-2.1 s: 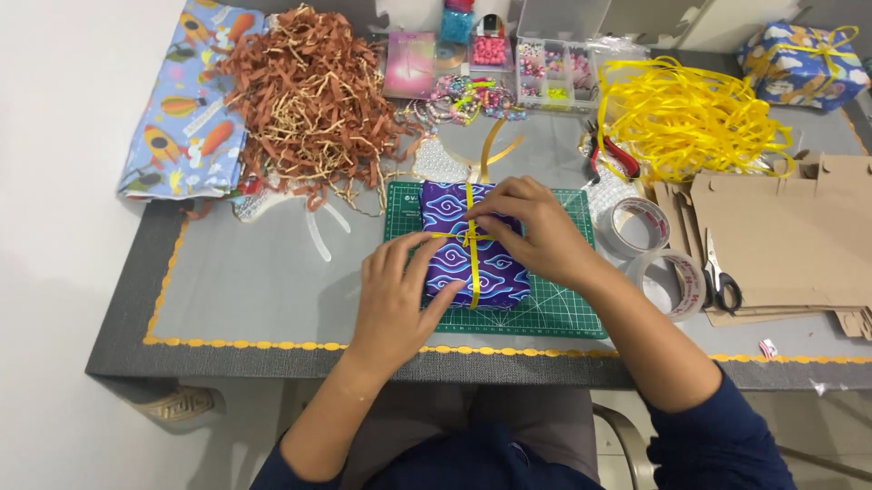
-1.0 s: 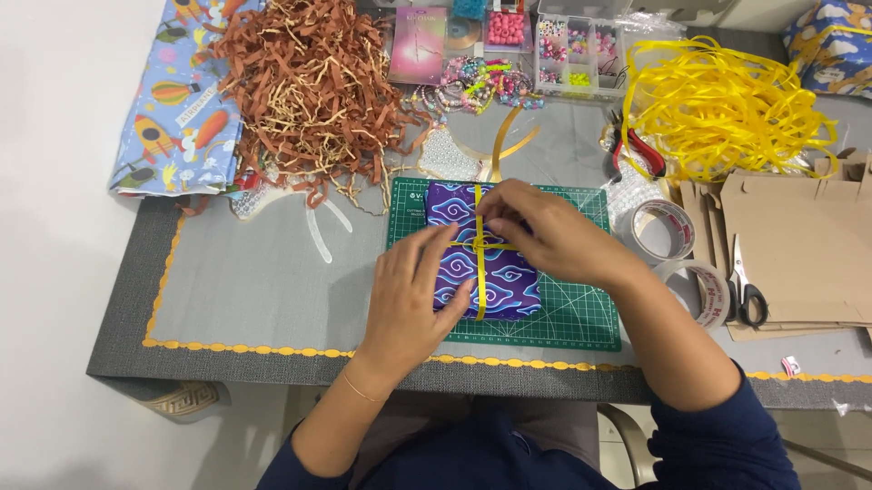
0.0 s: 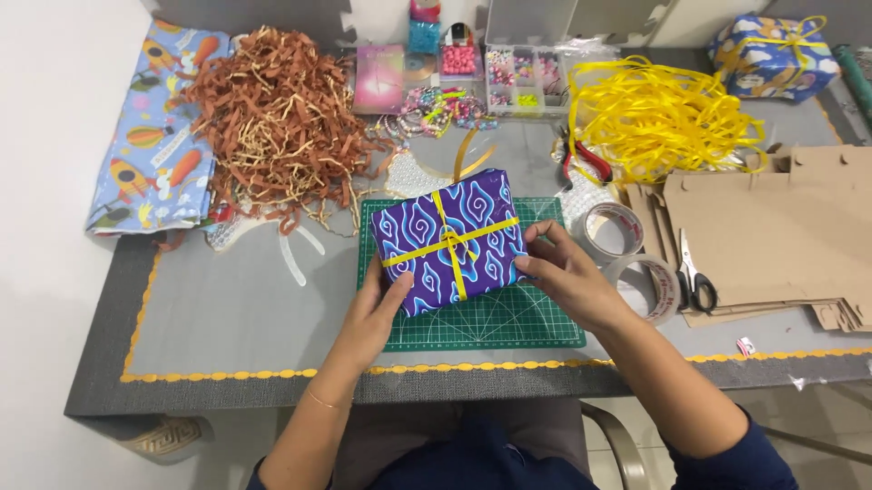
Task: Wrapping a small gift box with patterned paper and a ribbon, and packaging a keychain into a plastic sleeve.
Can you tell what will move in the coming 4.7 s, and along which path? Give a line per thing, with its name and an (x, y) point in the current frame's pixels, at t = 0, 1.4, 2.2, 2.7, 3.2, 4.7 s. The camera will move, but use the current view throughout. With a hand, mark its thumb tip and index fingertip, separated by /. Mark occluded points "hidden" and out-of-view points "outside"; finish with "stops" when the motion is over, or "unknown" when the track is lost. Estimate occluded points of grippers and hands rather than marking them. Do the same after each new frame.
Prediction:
purple patterned gift box with yellow ribbon: (451, 241) (836, 19) (829, 7) (824, 10) (815, 12) (769, 17)
brown shredded paper scraps: hidden (437, 252) (437, 252) (437, 252) (437, 252) (463, 210)
left hand: (420, 268)/(395, 240) (371, 249)/(380, 240) (387, 255)/(391, 240) (413, 259)/(403, 235) (422, 257)/(410, 229) (426, 238)/(414, 185)
right hand: (517, 260)/(525, 240) outside outside (868, 32)/outside (863, 25)/outside (455, 270)/(458, 231)

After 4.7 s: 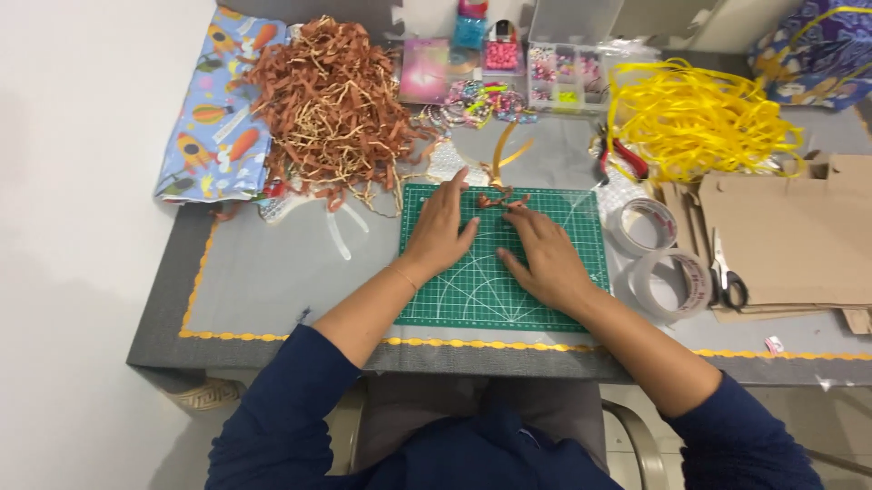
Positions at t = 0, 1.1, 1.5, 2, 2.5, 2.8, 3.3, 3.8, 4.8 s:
colorful beaded keychain: (488, 99) (488, 99) (476, 109) (508, 82) (434, 221) (430, 219) (448, 209) (467, 197) (512, 206)
left hand: (474, 220)/(467, 169) (466, 215)/(468, 213) (467, 207)/(471, 208) (449, 176)/(452, 156) (425, 172)/(441, 157) (428, 171)/(439, 155) (462, 186)/(477, 180) (463, 195)/(471, 205) (474, 211)/(484, 200)
right hand: (500, 252)/(504, 216) (482, 97)/(460, 80) (487, 100)/(479, 96) (492, 51)/(486, 46) (446, 142)/(446, 142) (450, 237)/(451, 225) (462, 221)/(460, 217) (471, 192)/(471, 181) (515, 154)/(508, 158)

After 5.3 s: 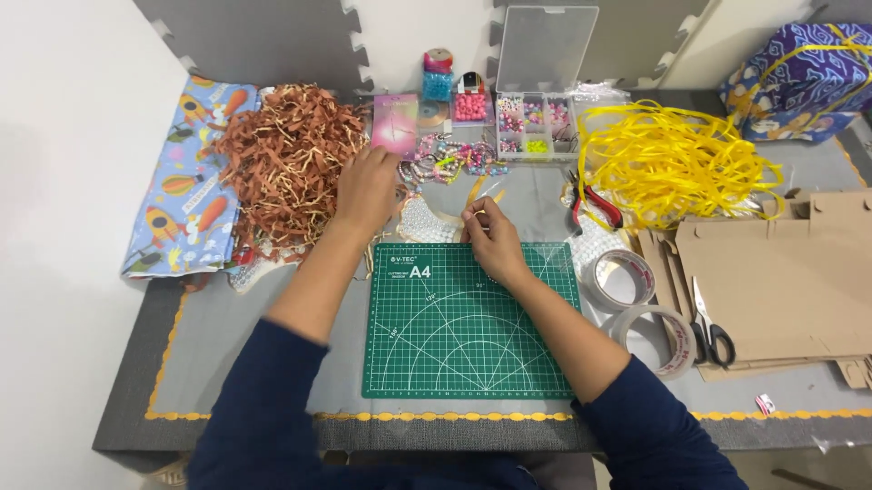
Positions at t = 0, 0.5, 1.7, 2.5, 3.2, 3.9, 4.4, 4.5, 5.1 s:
colorful beaded keychain: (477, 218) hidden (489, 259) (481, 271) (474, 283) (464, 288) (473, 288) (474, 285) (481, 283)
pink keychain backing card: (395, 125) (398, 121) (442, 233) (454, 286) (448, 315) (444, 319) (451, 309) (449, 302) (461, 300)
left hand: (399, 182)/(397, 162) (385, 151)/(390, 153) (467, 265)/(470, 268) (438, 251)/(434, 256) (450, 281)/(453, 270) (446, 281)/(452, 281) (442, 272)/(443, 280) (436, 266)/(437, 273) (449, 284)/(447, 262)
right hand: (469, 213)/(466, 218) (470, 212)/(467, 217) (480, 195)/(461, 221) (502, 255)/(486, 248) (456, 285)/(450, 271) (457, 290)/(452, 274) (458, 291)/(460, 275) (459, 289)/(460, 273) (465, 284)/(466, 271)

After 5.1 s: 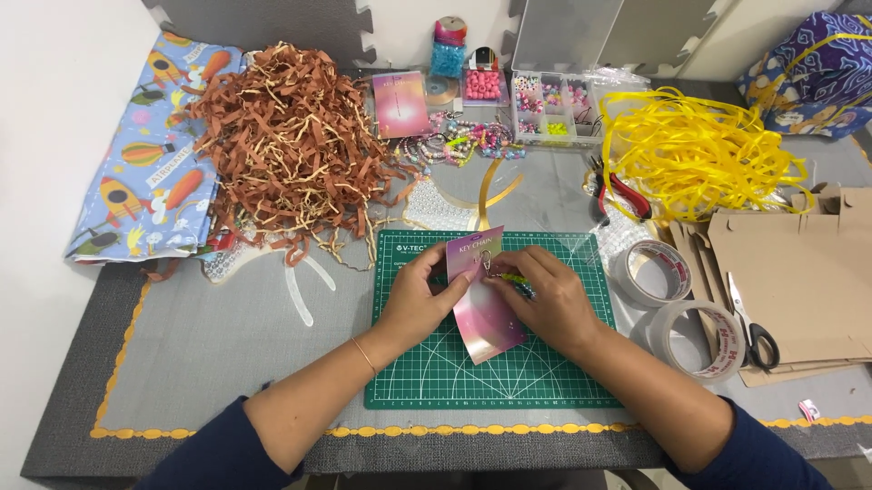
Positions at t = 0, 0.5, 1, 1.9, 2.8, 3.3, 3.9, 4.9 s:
colorful beaded keychain: (507, 276) (504, 282) (504, 288) (503, 291) (478, 304) stops
pink keychain backing card: (482, 295) (485, 294) (480, 298) (486, 309) (466, 286) (475, 292) stops
left hand: (471, 276)/(466, 251) (473, 276)/(467, 251) (465, 267)/(471, 262) (473, 279)/(479, 273) (446, 257)/(428, 198) (450, 279)/(437, 234) (221, 191)/(179, 162) (497, 308)/(490, 243)
right hand: (489, 276)/(492, 261) (487, 285)/(490, 266) (483, 289)/(487, 270) (478, 294)/(489, 275) (497, 280)/(490, 259) (496, 274)/(492, 251) (489, 280)/(487, 251) (555, 255)/(545, 227)

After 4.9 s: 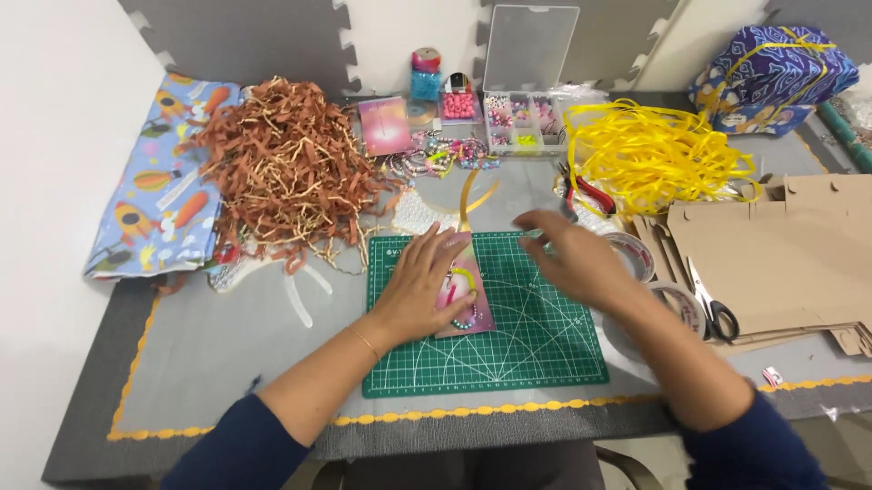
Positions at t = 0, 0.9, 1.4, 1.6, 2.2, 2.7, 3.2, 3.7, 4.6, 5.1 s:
clear plastic sleeve: hidden hidden hidden hidden hidden hidden (401, 107) (415, 131) (453, 192) (447, 317)
left hand: (478, 300)/(468, 243) (477, 313)/(476, 258) (483, 315)/(478, 264) (483, 314)/(478, 263) (477, 303)/(475, 246) (469, 303)/(464, 254) (467, 299)/(465, 257) (464, 300)/(458, 271) (395, 228)/(417, 220) (459, 283)/(454, 274)
right hand: (524, 248)/(515, 225) (585, 246)/(568, 230) unknown

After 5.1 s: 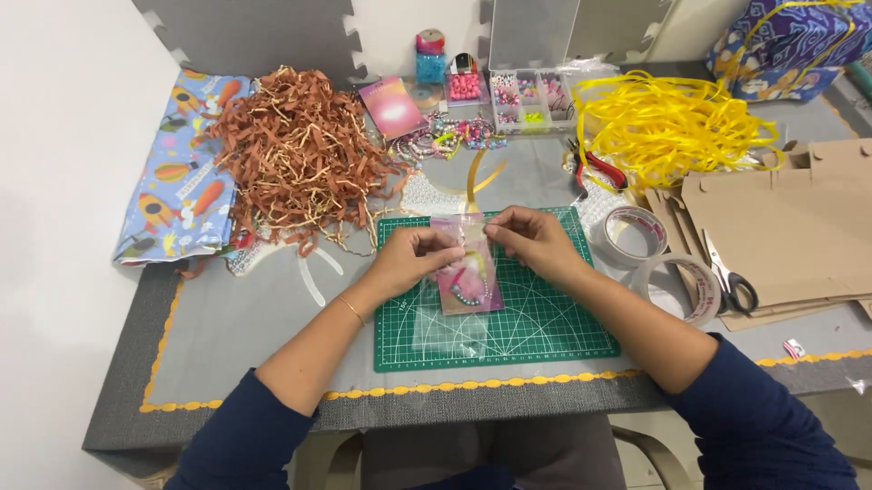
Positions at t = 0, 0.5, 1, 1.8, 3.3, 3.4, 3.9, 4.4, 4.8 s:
colorful beaded keychain: (469, 276) (470, 276) (479, 254) (485, 227) (485, 263) (484, 266) (466, 268) (446, 298) (427, 327)
pink keychain backing card: (466, 265) (465, 264) (482, 245) (494, 212) (485, 248) (484, 253) (472, 255) (449, 284) (432, 317)
clear plastic sleeve: (452, 289) (425, 309) (420, 316) (432, 308) (449, 337) (450, 339) (436, 319) (432, 313) (432, 309)
left hand: (463, 254)/(458, 246) (454, 264)/(446, 263) (454, 275)/(445, 275) (455, 267)/(446, 265) (470, 273)/(465, 255) (466, 264)/(461, 257) (453, 245)/(454, 242) (454, 236)/(452, 236) (454, 231)/(455, 232)
right hand: (491, 230)/(489, 235) (483, 254)/(471, 208) (513, 225)/(508, 218) (530, 202)/(528, 193) (509, 223)/(507, 212) (507, 225)/(505, 214) (497, 237)/(499, 202) (483, 248)/(479, 236) (471, 274)/(468, 265)

